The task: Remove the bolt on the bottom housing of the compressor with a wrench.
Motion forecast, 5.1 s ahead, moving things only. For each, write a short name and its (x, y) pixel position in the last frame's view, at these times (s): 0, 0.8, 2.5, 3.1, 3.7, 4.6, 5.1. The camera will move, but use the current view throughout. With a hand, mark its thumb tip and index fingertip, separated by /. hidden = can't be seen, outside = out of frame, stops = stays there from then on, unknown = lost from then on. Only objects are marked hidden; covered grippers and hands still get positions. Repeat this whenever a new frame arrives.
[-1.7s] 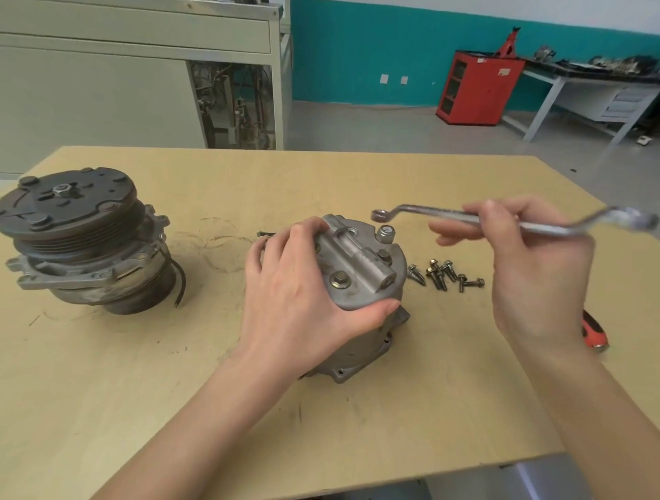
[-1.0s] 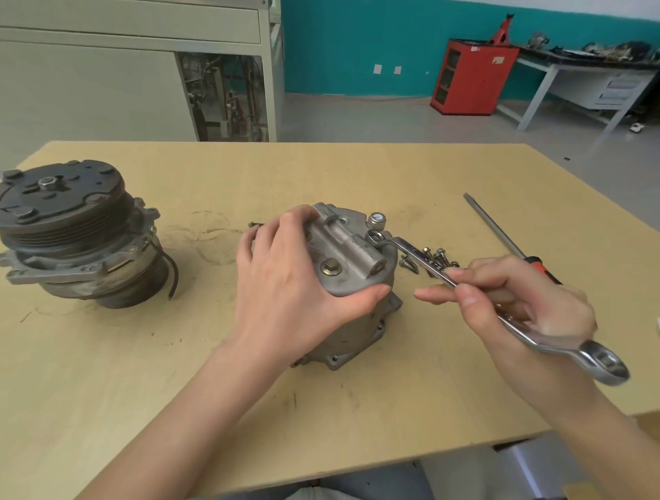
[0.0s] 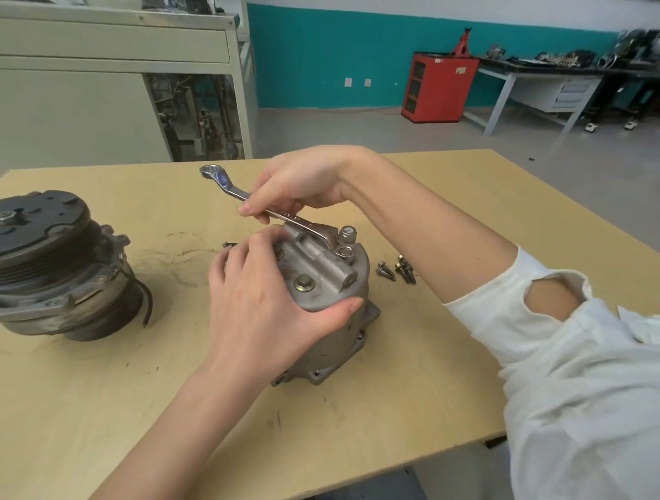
silver offset ring wrench: (276, 212) (334, 142) (372, 280) (231, 207) (348, 190) (358, 303) (242, 207)
gray compressor bottom housing: (320, 299) (314, 299) (247, 299) stops
brass-colored hex flange bolt: (345, 253) (344, 254) (271, 261) (286, 262) (267, 264) (263, 264) (280, 259)
left hand: (357, 296)/(288, 233) (355, 298)/(288, 231) (266, 305)/(229, 203) stops
right hand: (238, 214)/(268, 223) (300, 103)/(302, 132) (354, 284)/(338, 280) (200, 194)/(222, 208) (336, 172)/(323, 182) (325, 277)/(310, 295) (208, 196)/(227, 205)

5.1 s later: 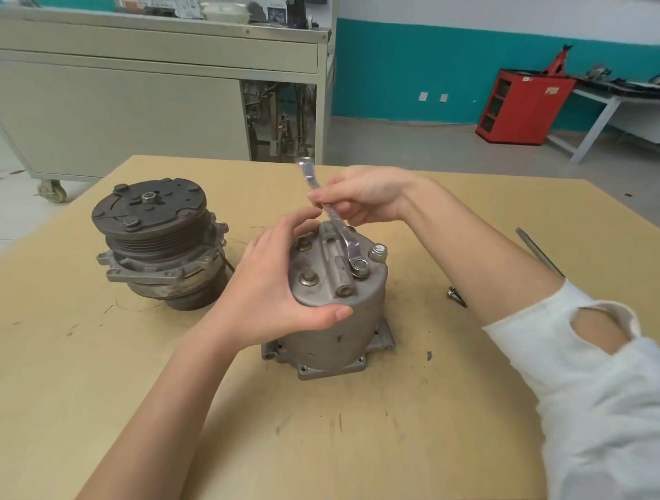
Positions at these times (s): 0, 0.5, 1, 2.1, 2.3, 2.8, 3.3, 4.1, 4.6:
silver offset ring wrench: (332, 213) (346, 202) (426, 189) (358, 213) (319, 213) (383, 179) (458, 314) (333, 212) (359, 171)
right hand: (303, 199)/(320, 209) (322, 174)/(336, 191) (437, 160)/(427, 182) (346, 199)/(352, 204) (295, 202)/(308, 213) (374, 151)/(381, 166) (426, 299)/(421, 287) (311, 200)/(323, 211) (347, 144)/(352, 157)

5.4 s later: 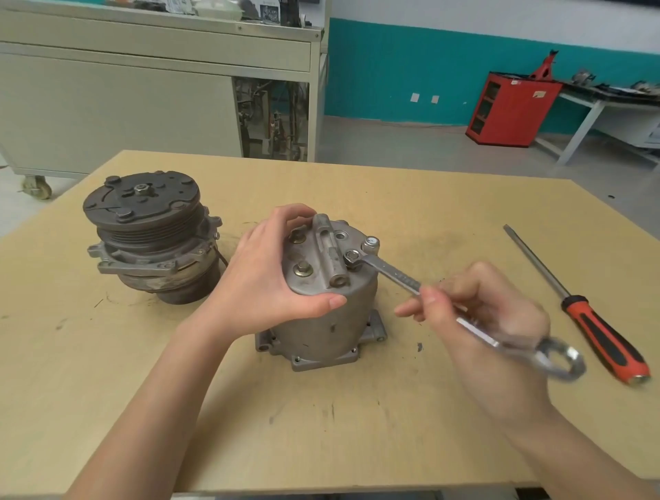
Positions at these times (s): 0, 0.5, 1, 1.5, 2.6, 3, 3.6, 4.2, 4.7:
silver offset ring wrench: (443, 306) (312, 208) (365, 168) (466, 290) (307, 201) (377, 163) (393, 214) (471, 273) (511, 212)
gray compressor bottom housing: (327, 293) (327, 294) (328, 292) (328, 294) (329, 292) (329, 292) (329, 292) (340, 294) (351, 299)
brass-colored hex flange bolt: (353, 259) (353, 258) (354, 261) (354, 261) (354, 260) (370, 242) (371, 239) (464, 283) hidden
left hand: (348, 299)/(324, 213) (349, 299)/(325, 214) (347, 300)/(321, 218) (349, 299)/(323, 214) (349, 300)/(326, 209) (350, 300)/(324, 212) (350, 300)/(324, 213) (368, 299)/(326, 219) (379, 314)/(390, 216)
right hand: (423, 286)/(430, 313) (289, 198)/(304, 208) (357, 145)/(370, 152) (445, 274)/(424, 270) (281, 184)/(291, 199) (348, 141)/(354, 169) (363, 228)/(367, 227) (455, 284)/(465, 285) (498, 188)/(489, 201)

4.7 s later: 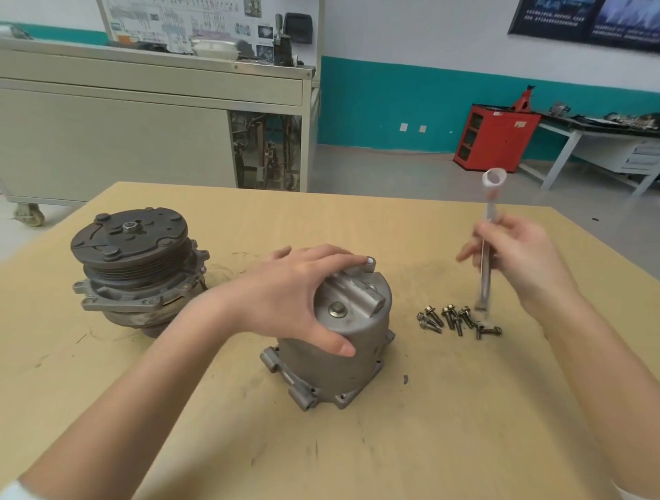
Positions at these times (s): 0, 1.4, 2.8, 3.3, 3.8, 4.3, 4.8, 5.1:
silver offset ring wrench: (487, 245) (446, 279) (336, 232) (323, 238) (310, 244) (297, 250) (357, 178) (430, 231)
gray compressor bottom housing: (335, 332) (338, 318) (331, 307) (324, 311) (330, 318) stops
brass-colored hex flange bolt: (336, 309) (362, 287) (356, 286) stops
left hand: (360, 349)/(372, 251) (353, 324)/(351, 285) (342, 334)/(316, 229) (308, 309)/(303, 242) (275, 273)/(291, 264) (279, 238)/(289, 243) (294, 264)/(294, 216) (303, 327)/(302, 244)
right hand: (474, 222)/(466, 234) (527, 258)/(513, 254) (290, 204)/(309, 179) (268, 239)/(265, 242) (286, 225)/(269, 234) (271, 241)/(298, 255) (340, 172)/(345, 178) (408, 223)/(420, 233)

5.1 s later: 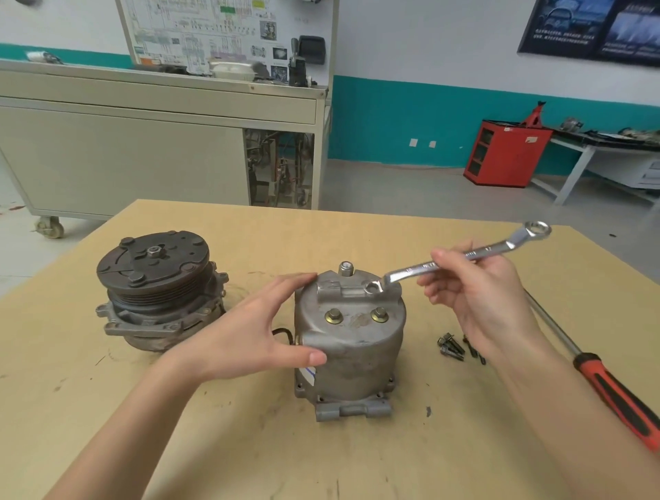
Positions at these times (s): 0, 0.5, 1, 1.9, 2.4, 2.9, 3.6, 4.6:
silver offset ring wrench: (456, 259) (452, 290) (436, 280) (416, 239) (460, 287) (425, 270) (375, 253) (334, 380)
gray compressor bottom housing: (349, 343) (347, 343) (348, 343) (351, 341) (348, 341) (348, 341) (347, 343) (349, 314)
right hand: (432, 250)/(446, 261) (435, 279)/(452, 291) (446, 247)/(451, 250) (421, 198)/(424, 209) (506, 242)/(509, 257) (442, 224)/(444, 225) (344, 196)/(350, 198) (312, 355)/(294, 369)

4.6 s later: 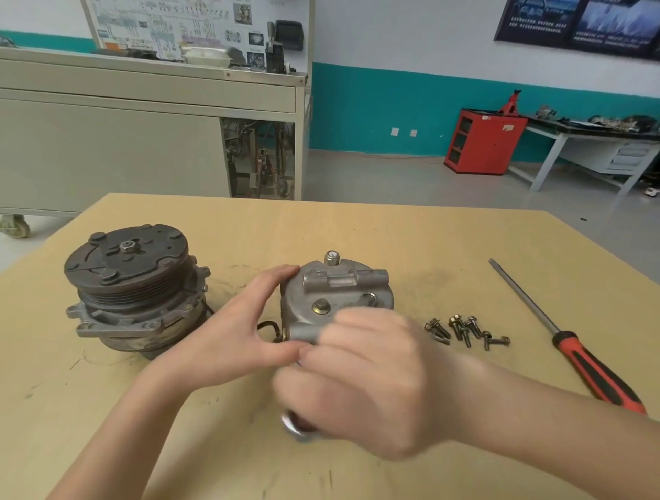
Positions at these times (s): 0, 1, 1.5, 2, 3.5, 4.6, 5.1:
silver offset ring wrench: (325, 371) (342, 249) (226, 243) (419, 362) (435, 375) (321, 310) (472, 300)
gray compressor bottom housing: (336, 304) (336, 331) (335, 340) (336, 331) (339, 336) (344, 308) (339, 335)
left hand: (306, 342)/(305, 262) (315, 350)/(303, 260) (313, 345)/(307, 274) (313, 350)/(308, 264) (316, 347)/(301, 264) (259, 332)/(249, 298) (316, 346)/(305, 262)
right hand: (301, 347)/(283, 362) (301, 219)/(308, 231) (225, 232)/(219, 219) (436, 413)/(409, 390) (446, 386)/(421, 395) (226, 316)/(198, 334) (551, 291)/(542, 284)

